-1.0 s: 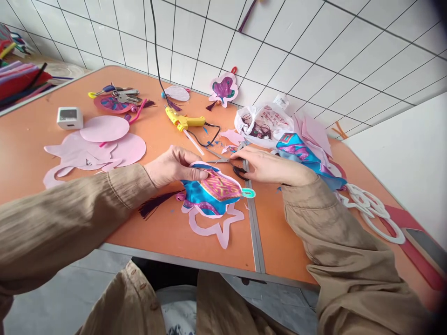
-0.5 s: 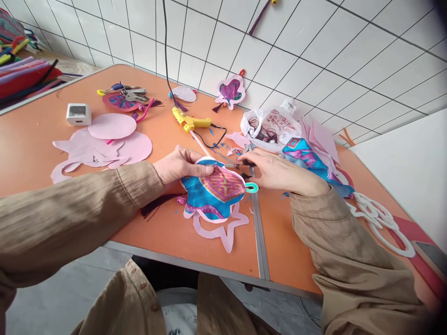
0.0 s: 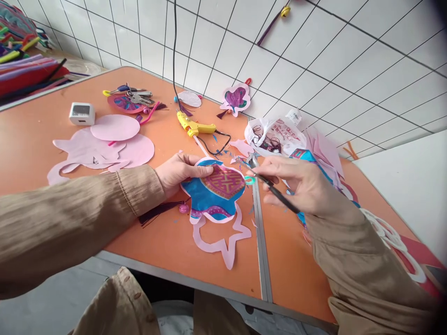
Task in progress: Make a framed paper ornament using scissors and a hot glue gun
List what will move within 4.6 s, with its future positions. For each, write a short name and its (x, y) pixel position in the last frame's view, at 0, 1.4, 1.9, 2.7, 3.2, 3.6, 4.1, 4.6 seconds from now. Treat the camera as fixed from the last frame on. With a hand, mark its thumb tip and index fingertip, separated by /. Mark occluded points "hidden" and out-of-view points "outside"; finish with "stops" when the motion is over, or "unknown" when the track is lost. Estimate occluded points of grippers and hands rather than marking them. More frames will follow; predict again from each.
black-handled scissors: (269, 184) (267, 187) (266, 189) (263, 190) (264, 192) (264, 192) (266, 191) (285, 179)
right hand: (261, 195)/(251, 174) (272, 193)/(260, 190) (271, 193)/(262, 195) (258, 204)/(255, 195) (259, 205)/(252, 193) (261, 204)/(252, 194) (262, 203)/(252, 194) (270, 191)/(264, 177)

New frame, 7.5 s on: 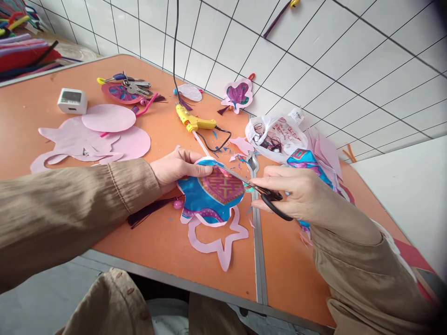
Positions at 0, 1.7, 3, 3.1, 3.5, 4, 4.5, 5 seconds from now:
blue and pink flower-shaped ornament with tassel: (211, 192) (210, 193) (209, 204) (208, 206) (210, 206) (210, 206) (208, 210) (208, 196)
black-handled scissors: hidden (256, 171) (259, 166) (266, 170) (268, 179) (268, 179) (263, 183) (266, 143)
left hand: (223, 175)/(217, 173) (220, 175)/(216, 177) (214, 202)/(219, 191) (209, 203)/(219, 191) (210, 193)/(226, 169) (212, 195)/(225, 161) (210, 196)/(225, 165) (215, 182)/(216, 154)

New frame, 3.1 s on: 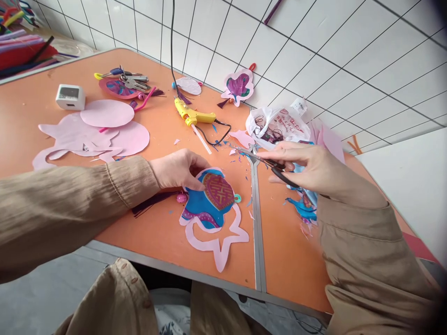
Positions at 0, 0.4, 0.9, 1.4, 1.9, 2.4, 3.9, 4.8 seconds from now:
blue and pink flower-shaped ornament with tassel: (207, 198) (209, 199) (210, 199) (208, 203) (207, 189) (210, 189) (205, 184) (202, 195)
black-handled scissors: (265, 162) (268, 170) (268, 171) (262, 175) (265, 133) (233, 156) (287, 177) (277, 186)
left hand: (208, 195)/(219, 183) (209, 186)/(225, 162) (211, 187)/(224, 154) (209, 189)/(225, 158) (214, 175)/(216, 147) (218, 177)/(219, 141) (215, 175)/(203, 173) (210, 187)/(197, 184)
right hand: (266, 171)/(252, 157) (283, 174)/(253, 167) (285, 172)/(253, 170) (271, 181)/(247, 173) (258, 154)/(248, 131) (216, 172)/(215, 147) (283, 190)/(260, 173) (276, 200)/(256, 189)

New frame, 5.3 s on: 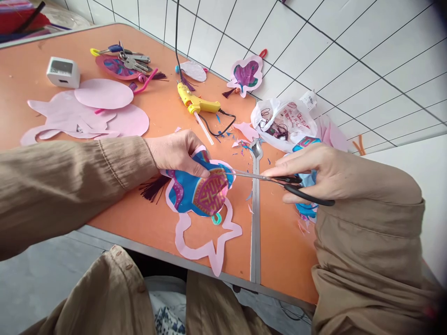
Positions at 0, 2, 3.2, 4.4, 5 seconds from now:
blue and pink flower-shaped ornament with tassel: (200, 186) (199, 188) (199, 185) (211, 167) (231, 148)
black-handled scissors: (278, 181) (274, 180) (279, 178) (246, 145) (266, 141)
left hand: (208, 181)/(198, 177) (207, 186)/(195, 180) (208, 183)/(197, 177) (221, 152)/(210, 158) (200, 96)/(179, 107)
right hand: (278, 196)/(259, 185) (270, 194)/(262, 188) (269, 186)/(255, 176) (224, 161)/(221, 141) (255, 142)/(245, 120)

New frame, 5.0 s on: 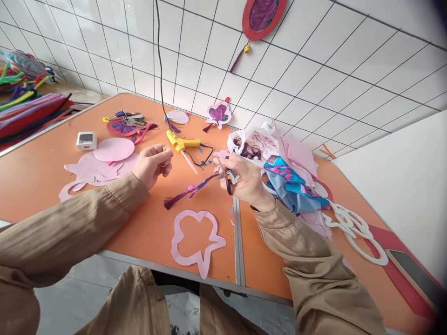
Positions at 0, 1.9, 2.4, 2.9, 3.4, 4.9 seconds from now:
blue and pink flower-shaped ornament with tassel: (206, 181) (227, 132) (224, 126) (220, 107) (223, 114) (224, 115)
black-handled scissors: (227, 174) (264, 139) (277, 128) (263, 149) (252, 152) (251, 147)
right hand: (222, 174)/(210, 163) (237, 151)/(247, 140) (255, 145)/(256, 134) (268, 160)/(242, 151) (256, 162)/(232, 154) (259, 161)/(232, 156)

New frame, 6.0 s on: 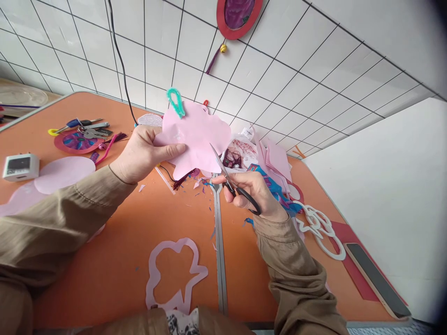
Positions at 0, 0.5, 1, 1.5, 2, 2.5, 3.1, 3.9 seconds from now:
right hand: (231, 199)/(211, 188) (231, 200)/(211, 189) (229, 200)/(214, 190) (228, 201)/(213, 186) (221, 200)/(214, 188) (223, 200)/(214, 188) (223, 200)/(214, 188) (237, 206)/(217, 190)

